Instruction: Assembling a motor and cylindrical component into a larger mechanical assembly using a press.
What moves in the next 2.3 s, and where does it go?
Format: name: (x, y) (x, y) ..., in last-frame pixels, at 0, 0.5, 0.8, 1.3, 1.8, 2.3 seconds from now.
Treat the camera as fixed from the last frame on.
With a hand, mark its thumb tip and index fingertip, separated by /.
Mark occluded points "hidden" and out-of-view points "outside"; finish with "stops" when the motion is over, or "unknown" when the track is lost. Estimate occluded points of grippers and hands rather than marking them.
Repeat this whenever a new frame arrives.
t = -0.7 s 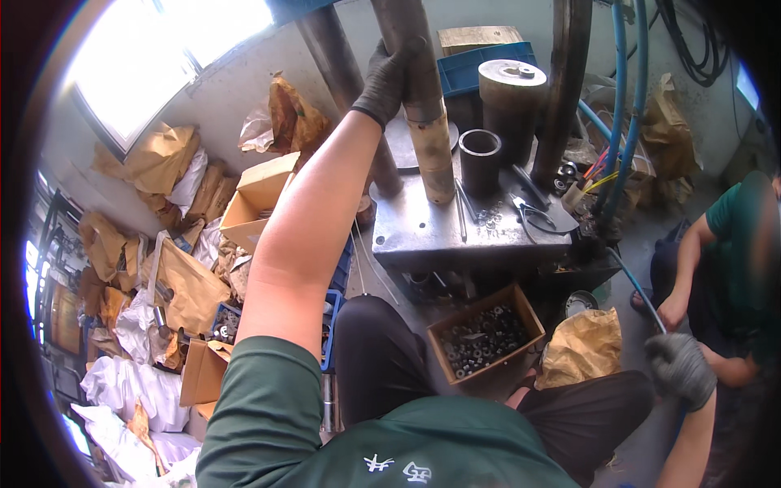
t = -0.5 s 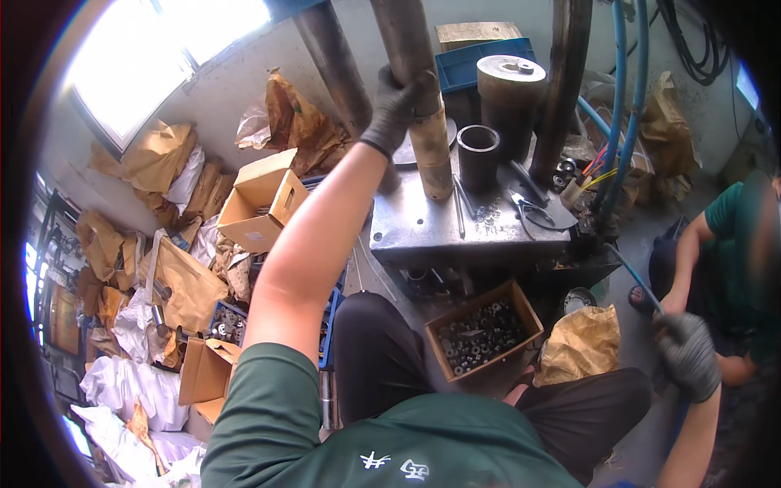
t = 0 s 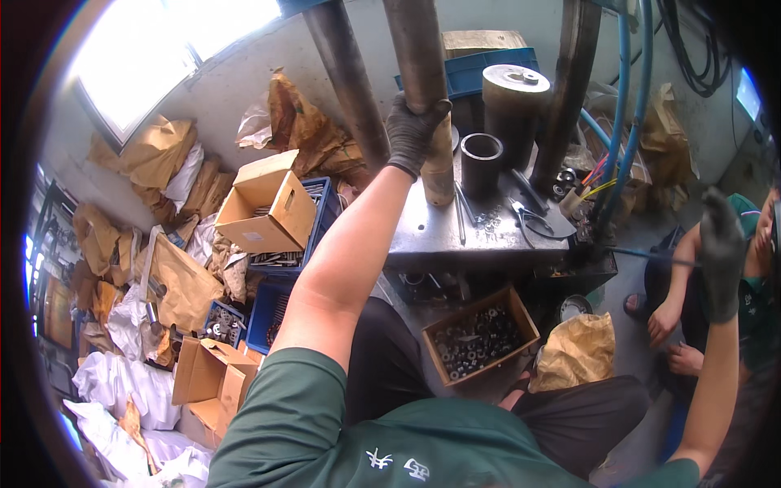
blue press control lever: (654, 256) (631, 293) (635, 290) (635, 286) (650, 262) (633, 294)
left hand: (449, 106)/(418, 98) (447, 104)/(419, 99) (446, 104)/(418, 98) (432, 87)/(410, 86) (434, 95)/(409, 88) (437, 94)/(413, 87)
right hand: (708, 219)/(709, 198) (647, 361)/(640, 354) (657, 351)/(649, 337) (672, 326)/(671, 309) (699, 232)/(700, 210) (647, 363)/(641, 353)

